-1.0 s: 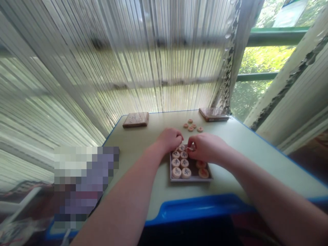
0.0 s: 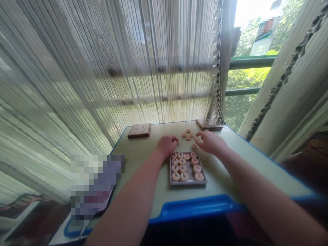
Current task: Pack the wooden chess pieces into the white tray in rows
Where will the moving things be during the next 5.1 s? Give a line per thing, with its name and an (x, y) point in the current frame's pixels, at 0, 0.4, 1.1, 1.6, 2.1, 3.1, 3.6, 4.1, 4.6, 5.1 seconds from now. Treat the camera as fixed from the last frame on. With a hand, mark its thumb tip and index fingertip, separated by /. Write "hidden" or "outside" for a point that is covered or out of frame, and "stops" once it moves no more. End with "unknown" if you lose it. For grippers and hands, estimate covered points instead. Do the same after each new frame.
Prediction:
round wooden chess piece: (198, 137) (197, 139) (194, 142) (198, 142) (197, 142) (190, 144) (188, 154) (188, 155) hidden hidden
right hand: (196, 141)/(196, 138) (193, 145)/(193, 139) (193, 147)/(190, 143) (199, 145)/(195, 142) (197, 144)/(193, 141) (192, 148)/(191, 145) (188, 157)/(186, 153) (189, 157)/(186, 154) (192, 144)/(189, 144) (192, 138)/(189, 137)

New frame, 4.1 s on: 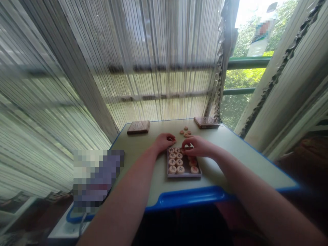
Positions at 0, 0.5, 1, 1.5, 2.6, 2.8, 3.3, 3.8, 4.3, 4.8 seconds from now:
round wooden chess piece: (185, 135) (185, 135) (185, 135) (188, 137) (186, 144) (186, 150) (184, 160) stops
left hand: (174, 143)/(175, 139) (175, 142)/(176, 139) (174, 135)/(174, 138) stops
right hand: (185, 152)/(182, 149) (188, 140)/(185, 140) (188, 135)/(186, 134) (190, 138)/(188, 137) (186, 146)/(184, 139) (186, 156)/(186, 152) (185, 163)/(188, 164) (186, 162)/(187, 166) (186, 161)/(186, 163) (185, 159)/(186, 160)

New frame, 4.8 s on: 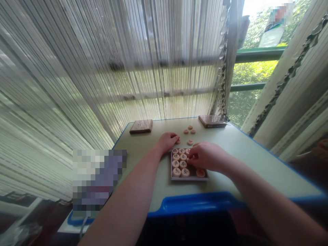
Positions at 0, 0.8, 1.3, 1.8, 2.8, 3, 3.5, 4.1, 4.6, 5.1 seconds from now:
round wooden chess piece: (190, 142) (190, 142) (190, 142) (190, 142) (190, 142) (190, 142) (193, 141) (197, 141) stops
right hand: (191, 160)/(192, 161) (190, 157)/(189, 158) (196, 162)/(194, 163) (197, 160)/(193, 160) (190, 156)/(188, 155) (194, 154)/(192, 153) (199, 141)/(192, 143) (197, 141)/(196, 141) (196, 143)/(194, 138) (197, 143)/(195, 142)

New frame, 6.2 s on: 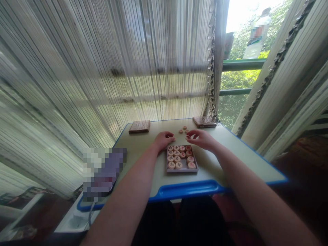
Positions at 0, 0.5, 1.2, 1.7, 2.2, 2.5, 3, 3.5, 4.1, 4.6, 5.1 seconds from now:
white square tray: (181, 159) (181, 159) (181, 159) (181, 159) (181, 159) (181, 159) (181, 156) (181, 149) stops
round wooden chess piece: (188, 138) (181, 150) (182, 150) (182, 150) (182, 145) stops
round wooden chess piece: (173, 139) (172, 139) (173, 139) (173, 139) (173, 140) (172, 140) (171, 136) (176, 132) (182, 135) (183, 134) (184, 141)
left hand: (175, 139)/(174, 136) (175, 139)/(174, 137) (175, 139)/(175, 137) (175, 139)/(175, 137) (176, 142)/(175, 138) (175, 140)/(174, 137) (173, 136)/(172, 134) (178, 135)/(177, 129) (183, 138)/(181, 128) (183, 137)/(182, 130) (175, 130)/(175, 125)
right hand: (187, 141)/(186, 138) (184, 156)/(181, 151) (183, 157)/(181, 152) (183, 156)/(182, 153) (184, 158)/(179, 144) (190, 174)/(177, 140) (188, 169)/(177, 140) (184, 155)/(179, 135) (184, 137)/(183, 136) (184, 137)/(184, 133) (184, 143)/(182, 138)

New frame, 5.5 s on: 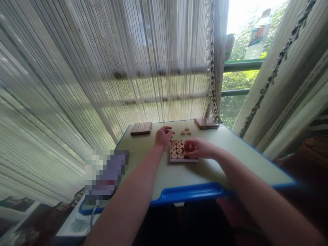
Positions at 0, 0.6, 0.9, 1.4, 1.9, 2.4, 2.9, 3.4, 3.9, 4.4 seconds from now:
left hand: (172, 132)/(172, 129) (175, 132)/(175, 131) (174, 132)/(174, 131) (173, 132)/(174, 132) (172, 134)/(173, 133) (171, 134)/(172, 133) (174, 136)/(175, 137) (174, 136)/(175, 138) (170, 136)/(172, 138) (167, 133)/(168, 137)
right hand: (189, 154)/(186, 153) (188, 157)/(186, 157) (190, 157)/(185, 158) (188, 156)/(186, 156) (187, 155)/(185, 156) (185, 151)/(185, 152) (196, 136)/(189, 131) (192, 137)/(191, 133) (193, 137)/(192, 135) (195, 136)/(192, 134)

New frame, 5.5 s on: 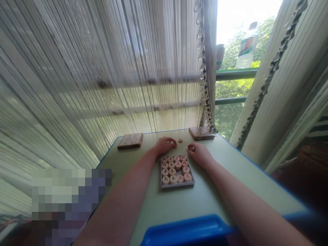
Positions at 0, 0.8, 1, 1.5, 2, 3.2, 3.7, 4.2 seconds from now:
round wooden chess piece: (190, 148) (181, 151) (180, 150) (186, 151) (191, 149) (180, 173) stops
round wooden chess piece: (175, 144) (172, 145) (173, 145) (173, 145) (166, 138) (161, 155) stops
left hand: (176, 145)/(176, 143) (175, 144)/(174, 143) (175, 145)/(174, 143) (175, 144)/(174, 143) (167, 136)/(165, 135) (164, 153)/(162, 151) stops
right hand: (190, 150)/(188, 148) (189, 150)/(184, 145) (186, 152)/(179, 148) (185, 151)/(186, 151) (192, 150)/(189, 149) (182, 180)/(180, 180) (181, 176)/(178, 177) (181, 174)/(179, 177)

